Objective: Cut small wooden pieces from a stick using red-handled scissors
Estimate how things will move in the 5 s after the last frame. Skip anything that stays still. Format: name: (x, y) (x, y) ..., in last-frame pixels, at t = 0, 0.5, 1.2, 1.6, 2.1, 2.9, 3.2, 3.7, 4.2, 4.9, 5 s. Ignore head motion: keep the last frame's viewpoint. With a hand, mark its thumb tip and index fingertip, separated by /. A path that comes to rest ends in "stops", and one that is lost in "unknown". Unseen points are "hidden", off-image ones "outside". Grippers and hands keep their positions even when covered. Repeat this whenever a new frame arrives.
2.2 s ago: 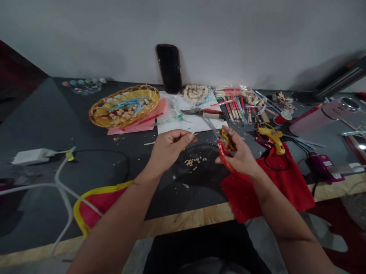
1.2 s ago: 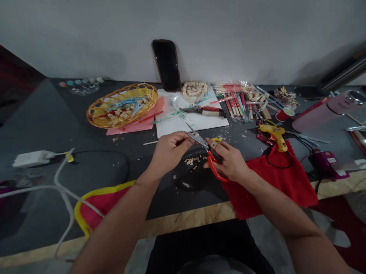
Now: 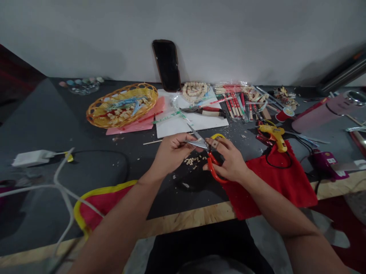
scissors with red and yellow handles: (209, 149) (209, 150) (210, 151) (209, 150) (209, 150) (209, 152) (208, 153) (224, 139) (221, 138) stops
thin wooden stick: (172, 139) (171, 140) (171, 140) (172, 139) (171, 140) (173, 140) (172, 140) (175, 145) (184, 151) stops
left hand: (199, 145)/(200, 146) (198, 147)/(199, 146) (200, 144)/(200, 143) (198, 149)/(200, 150) (199, 143)/(200, 141) (200, 145)/(199, 147) (199, 143)/(197, 146) (199, 143)/(200, 144) (205, 151)/(207, 152) (207, 154)/(208, 155) (206, 152)/(206, 152)
right hand: (204, 165)/(205, 140) (204, 164)/(205, 140) (204, 164)/(204, 141) (203, 168)/(205, 142) (203, 163)/(205, 140) (202, 168)/(203, 143) (202, 170)/(201, 147) (223, 147)/(225, 129) (214, 149)/(214, 155) (213, 154)/(212, 156) (212, 154)/(211, 156)

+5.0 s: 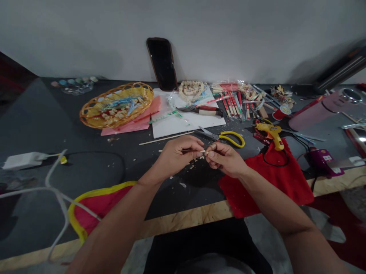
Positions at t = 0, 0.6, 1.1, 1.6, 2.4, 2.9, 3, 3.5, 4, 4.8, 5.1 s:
thin wooden stick: (181, 151) (168, 142) (174, 146) (179, 151) (179, 151) (180, 151) (180, 151) (180, 151) (180, 151) (180, 151) (175, 147)
left hand: (202, 151)/(202, 152) (193, 141)/(195, 141) (198, 146)/(200, 147) (207, 153)/(207, 154) (207, 154)/(207, 155) (206, 153)/(204, 157) (206, 153)/(204, 157) (206, 153)/(205, 158) (205, 155)/(205, 157) (205, 153)/(204, 157) (200, 147)/(199, 150)

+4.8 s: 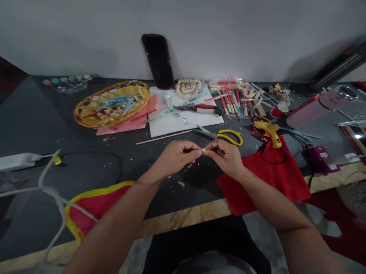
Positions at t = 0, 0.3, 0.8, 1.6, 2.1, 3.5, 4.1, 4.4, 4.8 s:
scissors with red and yellow handles: (215, 136) (215, 136) (215, 137) (207, 143) (204, 147) stops
thin wooden stick: (177, 150) (172, 147) (170, 143) (162, 138) (166, 140) stops
left hand: (202, 152)/(202, 156) (198, 146)/(197, 149) (194, 141)/(194, 144) (188, 134)/(189, 134) (191, 142)/(195, 140) (194, 143)/(197, 143) (194, 150)/(194, 151) (194, 148)/(195, 149) (196, 143)/(197, 139)
right hand: (204, 151)/(205, 151) (201, 157)/(202, 159) (221, 146)/(221, 135) (204, 162)/(204, 133) (200, 163)/(198, 137) (200, 158)/(200, 137) (198, 163)/(197, 139) (200, 159)/(199, 138) (200, 158)/(201, 138)

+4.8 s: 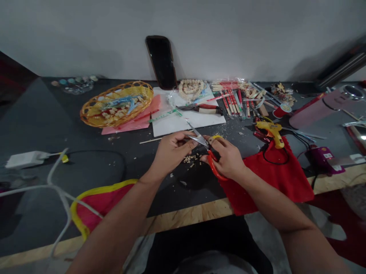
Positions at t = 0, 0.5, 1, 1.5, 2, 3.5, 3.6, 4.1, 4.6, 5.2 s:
scissors with red and yellow handles: (209, 148) (207, 147) (208, 148) (207, 148) (206, 151) (219, 139) stops
thin wooden stick: (170, 139) (170, 140) (170, 139) (171, 140) (170, 139) (182, 149) (177, 142) (168, 139) stops
left hand: (198, 143)/(199, 139) (197, 148)/(197, 145) (200, 145)/(199, 141) (196, 148)/(197, 147) (196, 145)/(196, 147) (204, 149)/(204, 150) (201, 145)/(201, 145) (191, 138)/(194, 136) (189, 136)/(191, 135) (187, 134)/(191, 132)
right hand: (202, 157)/(203, 138) (201, 160)/(202, 138) (202, 158)/(203, 138) (201, 161)/(202, 139) (200, 164)/(199, 145) (209, 150)/(207, 153) (206, 153)/(205, 156) (210, 152)/(204, 154) (213, 146)/(210, 146) (192, 159)/(191, 152)

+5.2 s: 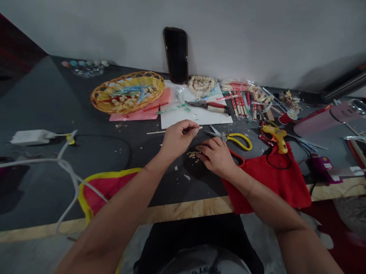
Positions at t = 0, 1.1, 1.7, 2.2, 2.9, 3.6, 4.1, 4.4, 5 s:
thin wooden stick: (174, 131) (179, 137) (183, 139) (189, 143) stops
left hand: (196, 129)/(199, 128) (197, 130)/(200, 128) (203, 135)/(205, 135) (214, 144)/(213, 145) stops
right hand: (198, 154)/(196, 148) (200, 156)/(192, 154) (210, 145)/(209, 146) (216, 145)/(216, 146) stops

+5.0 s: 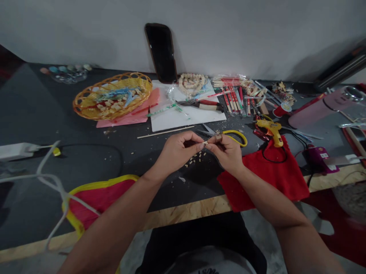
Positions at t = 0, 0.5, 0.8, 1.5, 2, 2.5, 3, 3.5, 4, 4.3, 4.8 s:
scissors with red and yellow handles: (219, 135) (219, 135) (219, 135) (219, 135) (218, 137) (219, 138) (224, 128) (206, 142) (209, 143) stops
thin wooden stick: (179, 145) (180, 146) (180, 147) (178, 147) (167, 135) (168, 135) (164, 132) (166, 132) stops
left hand: (205, 145)/(204, 145) (205, 145)/(204, 145) (205, 145)/(205, 146) (203, 144)/(203, 145) (195, 135)/(194, 135) (194, 134)/(193, 134) (189, 126)/(187, 126) (193, 132)/(193, 130) (196, 134)/(195, 132) (195, 132)/(192, 133) (196, 136)/(195, 134)
right hand: (206, 145)/(208, 145) (206, 144)/(208, 145) (206, 144)/(209, 145) (205, 144)/(208, 145) (219, 144)/(217, 139) (225, 147)/(221, 138) (216, 145)/(224, 118) (200, 164)/(204, 132) (200, 159)/(203, 133) stops

